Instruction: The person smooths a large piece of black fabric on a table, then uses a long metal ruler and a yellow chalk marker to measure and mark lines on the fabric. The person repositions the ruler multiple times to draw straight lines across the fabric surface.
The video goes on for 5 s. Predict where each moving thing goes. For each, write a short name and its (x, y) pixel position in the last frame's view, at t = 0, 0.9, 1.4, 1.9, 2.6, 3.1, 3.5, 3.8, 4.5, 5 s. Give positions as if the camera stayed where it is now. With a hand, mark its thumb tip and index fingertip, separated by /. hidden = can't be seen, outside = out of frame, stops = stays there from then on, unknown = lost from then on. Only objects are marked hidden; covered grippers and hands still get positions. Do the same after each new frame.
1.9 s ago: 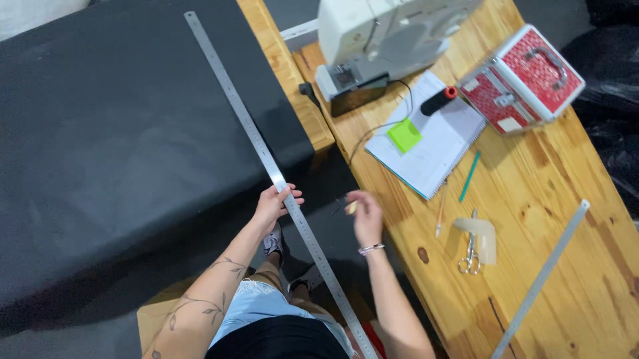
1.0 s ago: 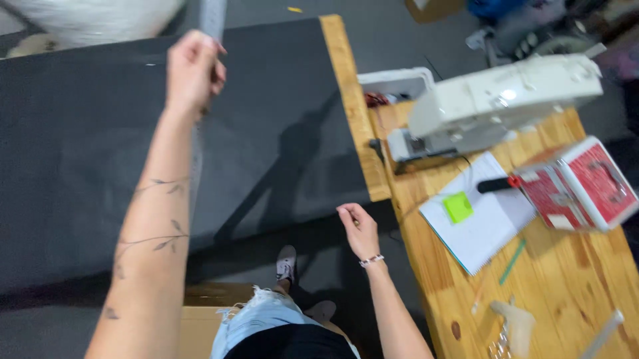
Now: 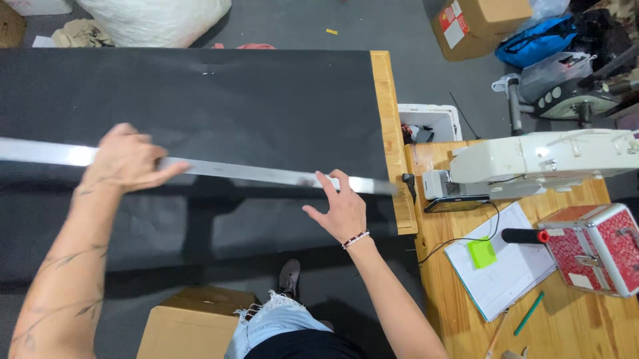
long metal ruler: (165, 164) (333, 139) (336, 182) (341, 194) (346, 218) (346, 218) (346, 218) (342, 213) (351, 237) (346, 230)
large black fabric: (190, 150) (190, 150) (190, 150) (261, 172) (259, 236) (256, 260) (258, 276) (246, 270) (268, 291) (270, 286)
left hand: (187, 166)/(154, 169) (354, 200)/(351, 177) (350, 214)/(346, 175) (354, 225)/(351, 202) (315, 320)/(308, 325) (311, 346)/(310, 351) outside outside outside (356, 356)/(351, 349)
right hand: (306, 206)/(318, 175) (342, 245)/(355, 234) (371, 247)/(385, 242) (363, 272)/(370, 265) (382, 295)/(381, 292) (380, 336)/(383, 330) (391, 344)/(386, 343) (359, 354)/(362, 358) outside outside

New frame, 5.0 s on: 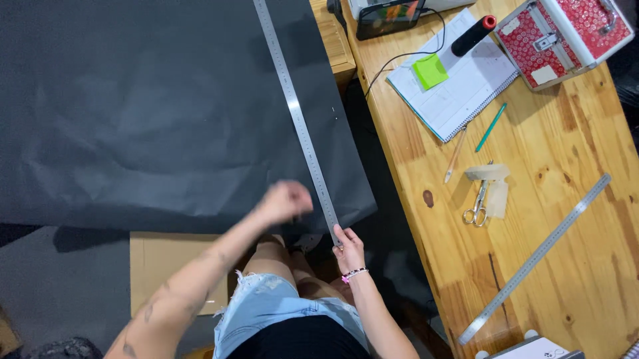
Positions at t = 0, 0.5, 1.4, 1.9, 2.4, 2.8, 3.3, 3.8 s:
long metal ruler: (288, 90) (288, 91) (291, 96) (293, 100) (294, 100) (296, 103) (300, 113) (298, 113)
large black fabric: (165, 105) (173, 89) (176, 92) (180, 92) (179, 91) (177, 90) (186, 104) (199, 110)
left hand: (316, 203)/(312, 200) (300, 107)/(284, 67) (299, 115)/(286, 68) (297, 109)/(290, 70) (299, 105)/(291, 66) (301, 113)/(292, 78) (303, 117)/(293, 78) (294, 102)/(293, 80)
right hand: (334, 226)/(339, 234) (333, 231)/(336, 237) (334, 239)/(335, 236) stops

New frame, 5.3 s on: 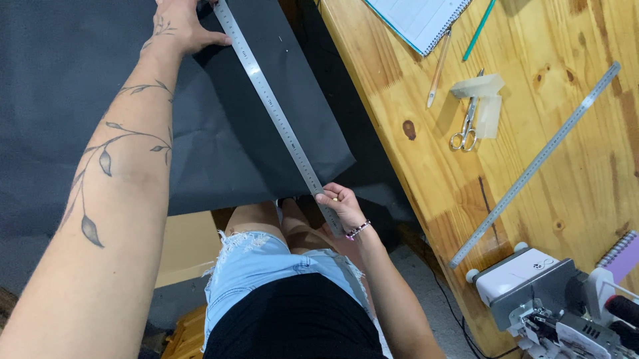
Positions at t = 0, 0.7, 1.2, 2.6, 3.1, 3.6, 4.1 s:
large black fabric: (90, 80) (92, 80) (76, 76) (92, 85) stops

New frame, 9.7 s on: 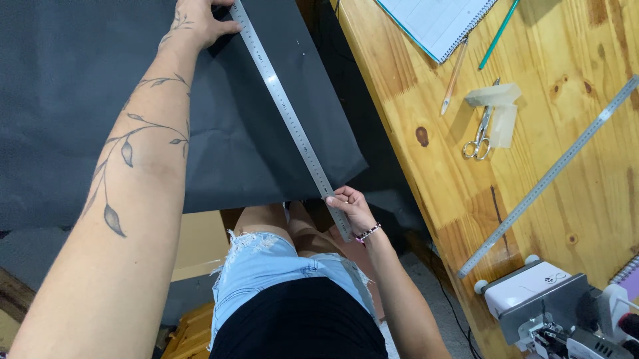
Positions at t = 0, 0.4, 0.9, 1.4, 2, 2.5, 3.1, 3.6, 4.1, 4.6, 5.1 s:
long metal ruler: (260, 56) (260, 55) (257, 50) (249, 38) (233, 15) outside outside outside outside stops
yellow chalk: hidden hidden (347, 202) (350, 172) hidden hidden hidden outside outside outside outside
large black fabric: (110, 85) (109, 83) (105, 85) (57, 23) stops
left hand: (239, 25)/(231, 3) (241, 26)/(233, 2) (239, 25)/(236, 15) (220, 23)/(238, 11) (225, 31)/(232, 20) (246, 30)/(243, 19) outside outside outside outside outside
right hand: (327, 201)/(331, 197) (328, 201)/(332, 196) (329, 200)/(329, 185) (331, 164)/(331, 159) outside outside outside outside outside outside outside

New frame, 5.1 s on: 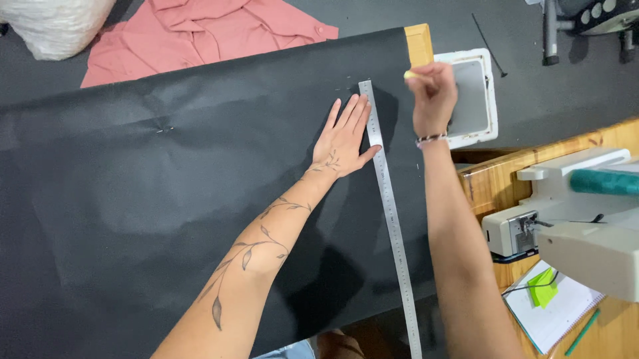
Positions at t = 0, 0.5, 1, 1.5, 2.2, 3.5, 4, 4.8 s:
long metal ruler: (395, 239) (397, 240) (396, 236) (396, 236) (395, 251) outside outside outside
yellow chalk: (410, 75) (366, 76) (362, 78) (368, 76) (427, 340) outside outside outside
left hand: (382, 146)/(370, 103) (382, 145)/(370, 103) (382, 146)/(371, 103) (381, 145)/(371, 103) (376, 149)/(369, 105) outside outside outside
right hand: (408, 75)/(418, 71) (372, 75)/(365, 74) (388, 77)/(358, 68) (400, 75)/(374, 68) (439, 341)/(421, 338) outside outside outside

